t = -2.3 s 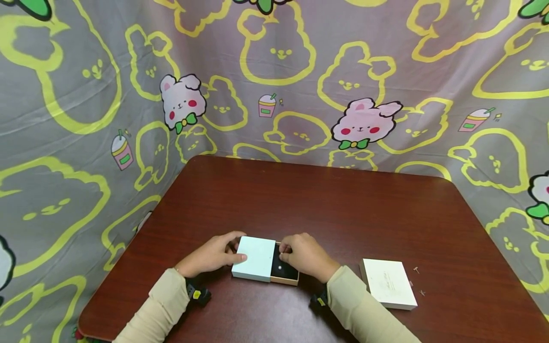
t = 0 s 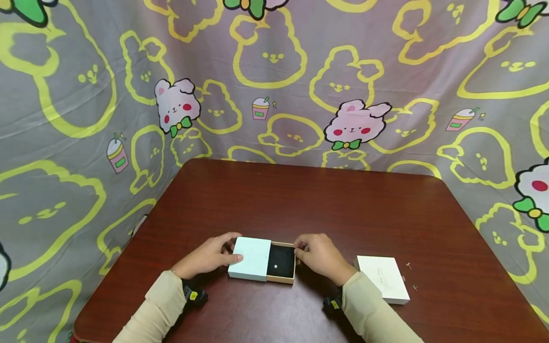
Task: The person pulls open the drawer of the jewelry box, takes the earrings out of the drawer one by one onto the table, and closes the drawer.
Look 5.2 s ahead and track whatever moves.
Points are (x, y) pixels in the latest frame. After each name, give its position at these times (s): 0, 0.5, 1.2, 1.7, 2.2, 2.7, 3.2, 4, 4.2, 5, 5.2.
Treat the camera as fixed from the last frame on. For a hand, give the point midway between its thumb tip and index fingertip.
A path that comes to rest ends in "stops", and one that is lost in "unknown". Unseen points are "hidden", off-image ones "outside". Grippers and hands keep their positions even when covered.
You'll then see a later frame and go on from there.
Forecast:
small pearl stud earring: (295, 249) (298, 251) (301, 255) (303, 255) (305, 256) (309, 257) (312, 257) (313, 258) (313, 258) (320, 257) (320, 257)
right hand: (295, 251) (299, 253) (303, 255) (305, 256) (307, 257) (310, 258) (312, 259) (313, 260) (313, 260) (317, 252) (315, 251)

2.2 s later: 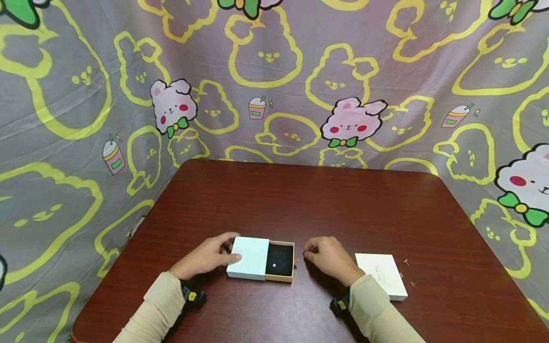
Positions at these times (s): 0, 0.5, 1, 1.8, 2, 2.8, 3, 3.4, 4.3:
small pearl stud earring: (304, 254) (307, 255) (310, 255) (312, 256) (312, 256) (318, 255) (318, 255) hidden hidden
right hand: (305, 255) (308, 256) (310, 257) (311, 258) (311, 258) (315, 250) (314, 249) (308, 248) (293, 249)

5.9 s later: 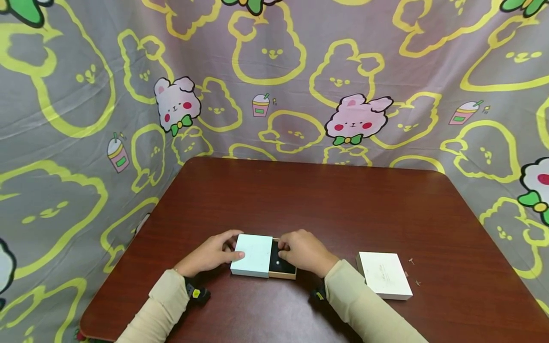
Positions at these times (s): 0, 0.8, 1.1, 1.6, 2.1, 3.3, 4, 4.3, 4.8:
right hand: (278, 253) (279, 258) (279, 258) (276, 261) (279, 266) (278, 264) (281, 262) (281, 259) (280, 254)

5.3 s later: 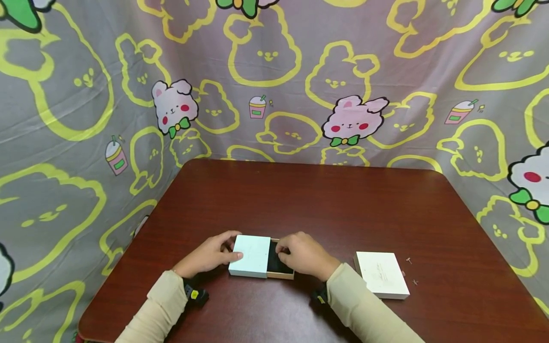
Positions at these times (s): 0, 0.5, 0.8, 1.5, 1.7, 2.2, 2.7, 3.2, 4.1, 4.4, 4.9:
small pearl stud earring: (279, 254) (282, 255) (286, 256) (294, 258) (296, 260) (301, 264) (311, 265) (318, 268) stops
right hand: (278, 256) (282, 256) (286, 256) (294, 261) (296, 262) (302, 264) (311, 266) (318, 266) (320, 272) stops

